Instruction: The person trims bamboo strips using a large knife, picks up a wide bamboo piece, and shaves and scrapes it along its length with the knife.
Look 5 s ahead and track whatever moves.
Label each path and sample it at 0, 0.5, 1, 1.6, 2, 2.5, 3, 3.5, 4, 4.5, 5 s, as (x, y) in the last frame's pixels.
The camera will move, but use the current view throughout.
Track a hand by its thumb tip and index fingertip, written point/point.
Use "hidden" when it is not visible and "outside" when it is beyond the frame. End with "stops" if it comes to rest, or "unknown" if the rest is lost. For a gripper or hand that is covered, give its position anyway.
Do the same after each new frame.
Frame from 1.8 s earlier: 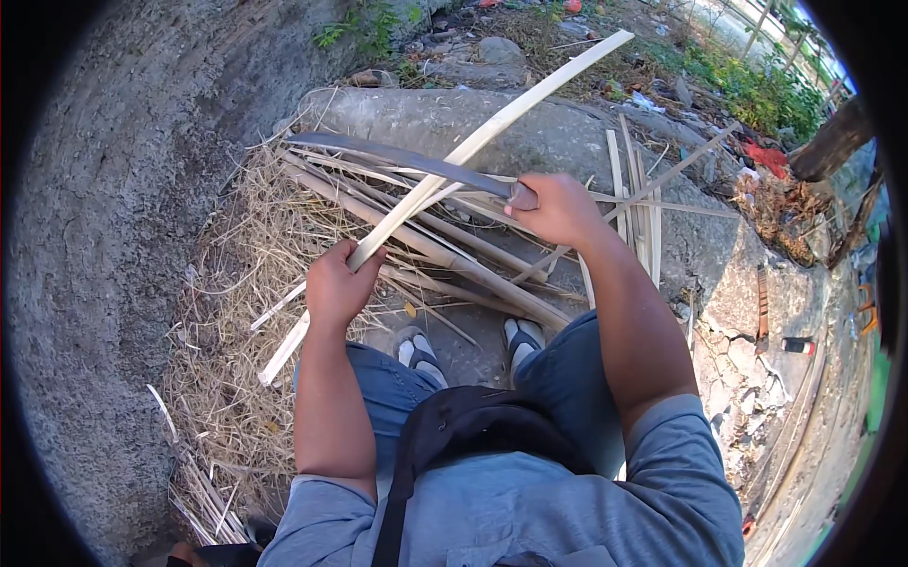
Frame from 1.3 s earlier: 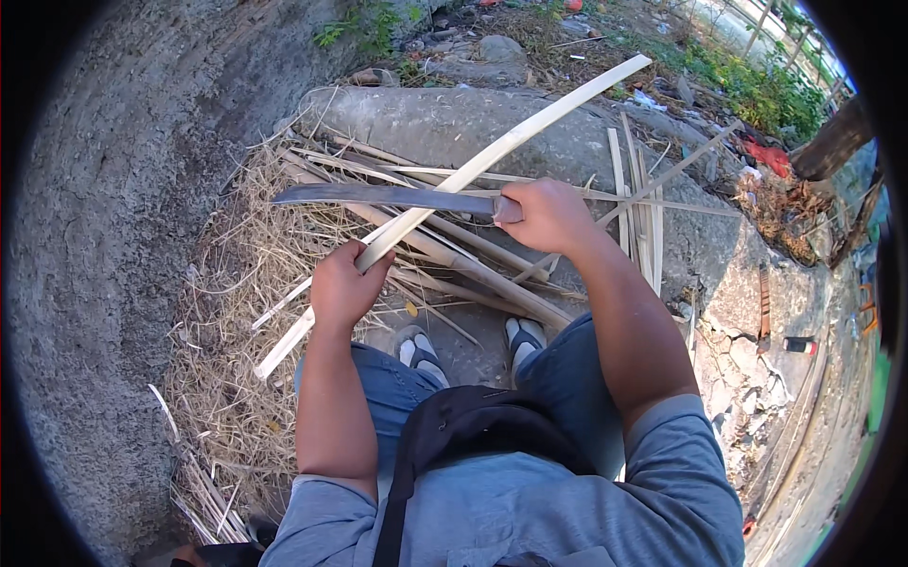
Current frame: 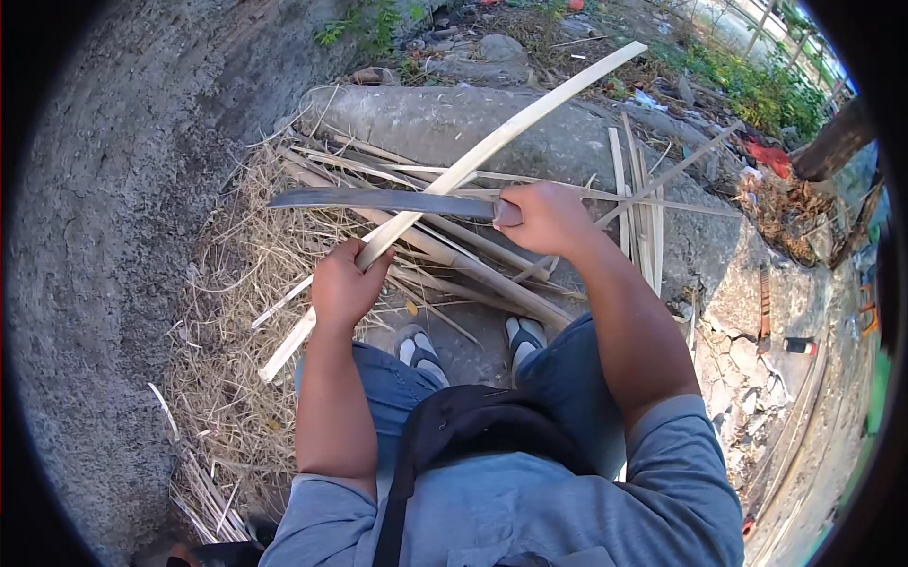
wide pale bamboo strip: (445, 184) (428, 164) (426, 160) (421, 167) (441, 176) (438, 177) (420, 160) (425, 161) (444, 166) (433, 166) (422, 154)
large knife with wooden handle: (400, 200) (406, 179) (406, 176) (402, 190) (398, 199) (402, 191) (416, 149) (431, 132) (394, 193) (389, 190) (468, 89)
right hand: (500, 228)/(513, 216) (508, 220)/(524, 206) (508, 213)/(524, 200) (507, 220)/(522, 207) (502, 228)/(515, 213) (505, 221)/(520, 209) (516, 206)/(534, 194) (529, 199)/(539, 190) (507, 221)/(514, 210) (507, 211)/(515, 198) (533, 179)/(547, 172)

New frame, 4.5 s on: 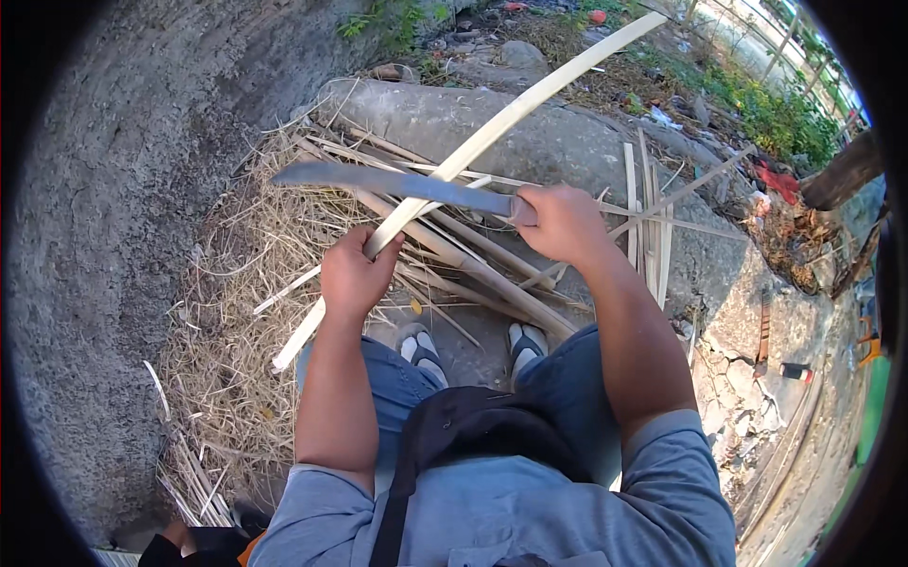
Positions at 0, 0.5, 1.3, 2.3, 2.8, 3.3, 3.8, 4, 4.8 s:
wide pale bamboo strip: (454, 164) (444, 152) (448, 155) (463, 167) (464, 155) (448, 142) (475, 156) (449, 161) (474, 157)
large knife with wooden handle: (409, 184) (494, 91) (484, 99) (401, 214) (411, 189) (453, 115) (410, 196) (469, 119) (417, 180)
left hand: (400, 240)/(380, 248) (390, 236)/(371, 245) (395, 237)/(374, 248) (400, 245)/(378, 248) (395, 232)/(369, 228) (388, 232)/(364, 232) (410, 233)/(382, 230) (382, 242)/(362, 242) (409, 235)/(387, 237)
right hand: (524, 215)/(533, 204) (552, 186)/(565, 181) (542, 199)/(554, 194) (515, 227)/(520, 216) (533, 212)/(538, 201) (544, 193)/(557, 189) (531, 220)/(536, 211) (561, 196)/(570, 190) (533, 215)/(536, 205)

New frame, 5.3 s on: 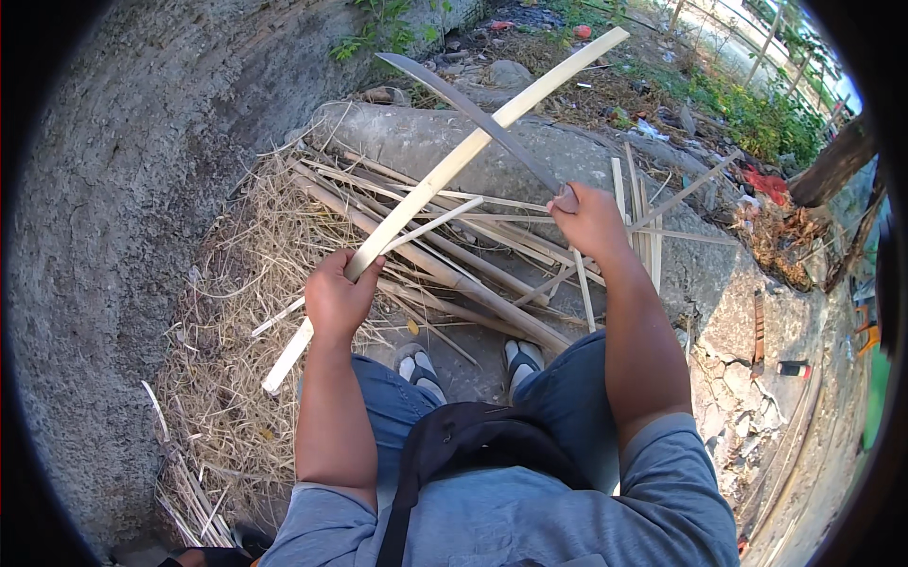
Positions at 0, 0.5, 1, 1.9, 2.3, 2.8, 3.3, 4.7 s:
wide pale bamboo strip: (436, 180) (455, 189) (456, 181) (440, 180) (449, 187) (440, 185) (440, 184) (451, 193)
large knife with wooden handle: (485, 123) (404, 219) (421, 195) (442, 157) (397, 231) (422, 181) (467, 137) (414, 205)
left hand: (381, 262)/(361, 267) (396, 263)/(373, 265) (398, 260)/(377, 260) (393, 257)/(368, 262) (400, 259)/(375, 262) (394, 259)/(370, 262) (393, 259)/(369, 265) (403, 262)/(377, 267)
right hand: (555, 206)/(563, 200) (517, 242)/(519, 230) (539, 226)/(541, 216) (542, 217)/(548, 211) (505, 246)/(511, 236) (523, 229)/(530, 223) (545, 210)/(555, 200) (518, 237)/(523, 226)

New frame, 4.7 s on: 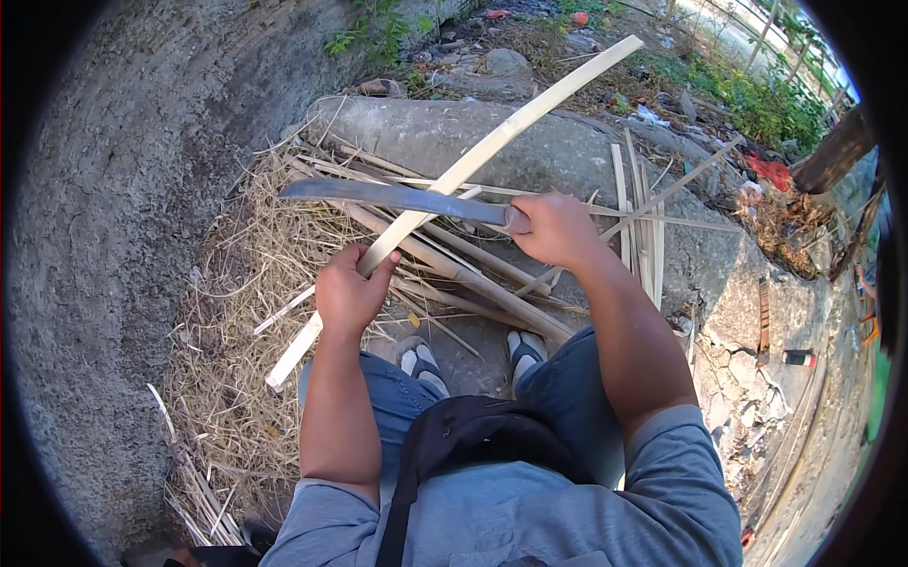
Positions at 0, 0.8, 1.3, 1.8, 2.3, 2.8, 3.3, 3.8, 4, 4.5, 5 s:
large knife with wooden handle: (409, 198) (416, 172) (416, 178) (413, 176) (436, 147) (417, 185) (403, 203) (446, 138) (411, 190) (431, 161) (414, 192)
right hand: (515, 228)/(520, 217) (514, 222)/(527, 211) (514, 225)/(528, 215) (512, 224)/(526, 214) (523, 211)/(538, 202) (516, 220)/(530, 210) (508, 234)/(516, 221) (526, 208)/(543, 202) (515, 225)/(524, 214) (522, 216)/(537, 209) (517, 229)/(525, 214)

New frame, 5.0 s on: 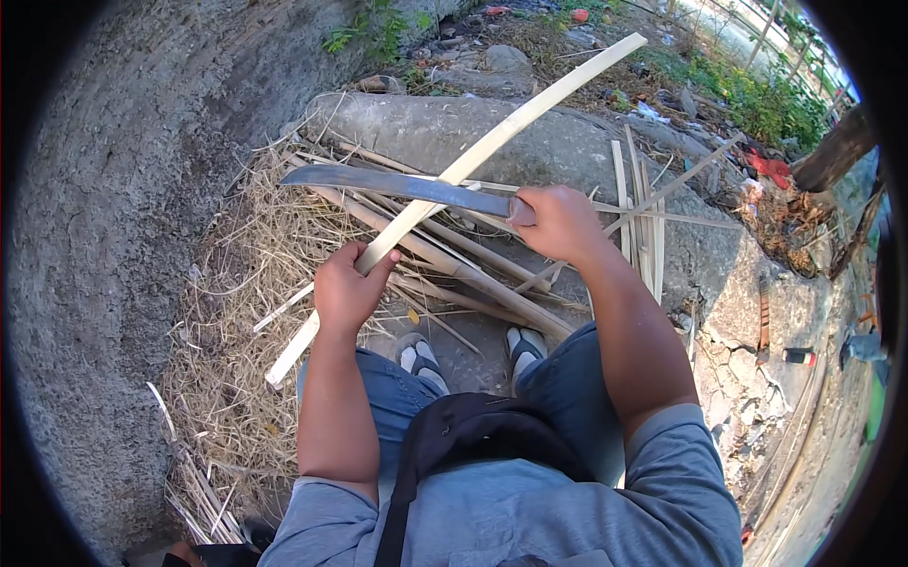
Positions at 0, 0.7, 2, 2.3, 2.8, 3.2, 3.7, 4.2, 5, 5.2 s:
wide pale bamboo strip: (447, 180) (440, 181) (441, 181) (442, 178) (440, 183) (440, 182) (439, 176) (434, 166) (428, 173) (430, 175)
large knife with wooden handle: (413, 187) (424, 165) (422, 167) (422, 164) (429, 155) (439, 148) (468, 116) (411, 177) (434, 146) (414, 168)
left hand: (399, 255)/(372, 258) (396, 254)/(371, 261) (396, 254)/(370, 263) (398, 252)/(373, 261) (398, 254)/(373, 260) (394, 252)/(369, 259) (389, 252)/(365, 257) (384, 246)/(354, 244) stops
right hand: (517, 224)/(525, 210) (518, 216)/(532, 207) (516, 217)/(532, 207) (517, 217)/(530, 207) (517, 215)/(531, 209) (524, 213)/(535, 204) (538, 197)/(552, 193) (520, 219)/(530, 209) (524, 212)/(535, 203) (513, 222)/(523, 214)

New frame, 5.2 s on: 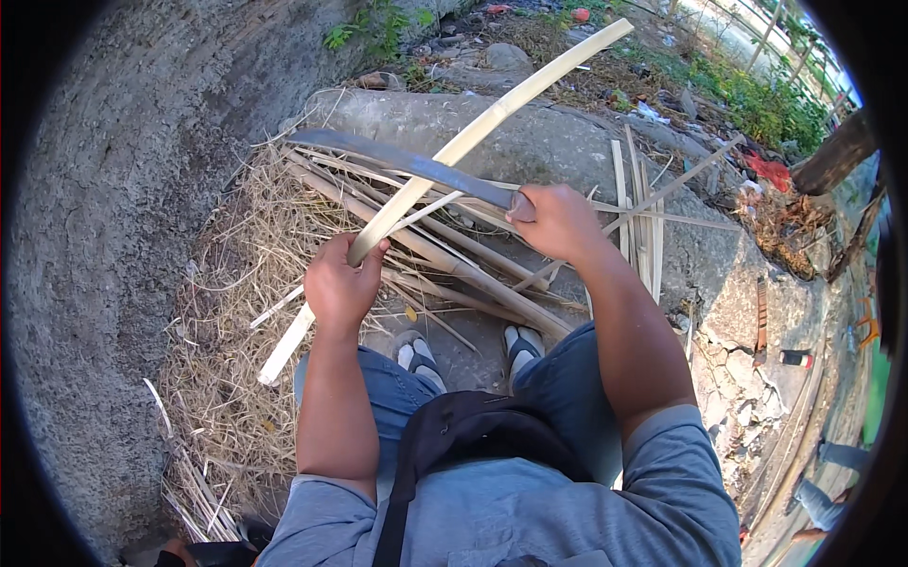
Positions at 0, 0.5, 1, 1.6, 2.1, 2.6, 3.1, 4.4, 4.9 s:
wide pale bamboo strip: (431, 172) (438, 179) (443, 189) (450, 188) (437, 184) (447, 186) (446, 191) (436, 170) (445, 171)
large knife with wooden handle: (416, 164) (432, 153) (408, 189) (406, 198) (472, 116) (403, 208) (415, 172) (457, 120) (412, 180)
right hand: (514, 220)/(525, 212) (524, 210)/(534, 203) (510, 221)/(521, 213) (509, 228)/(521, 219) (534, 201)/(552, 200) (510, 229)/(515, 221) (509, 220)/(522, 211) (525, 198)/(542, 186) (519, 213)/(528, 203)

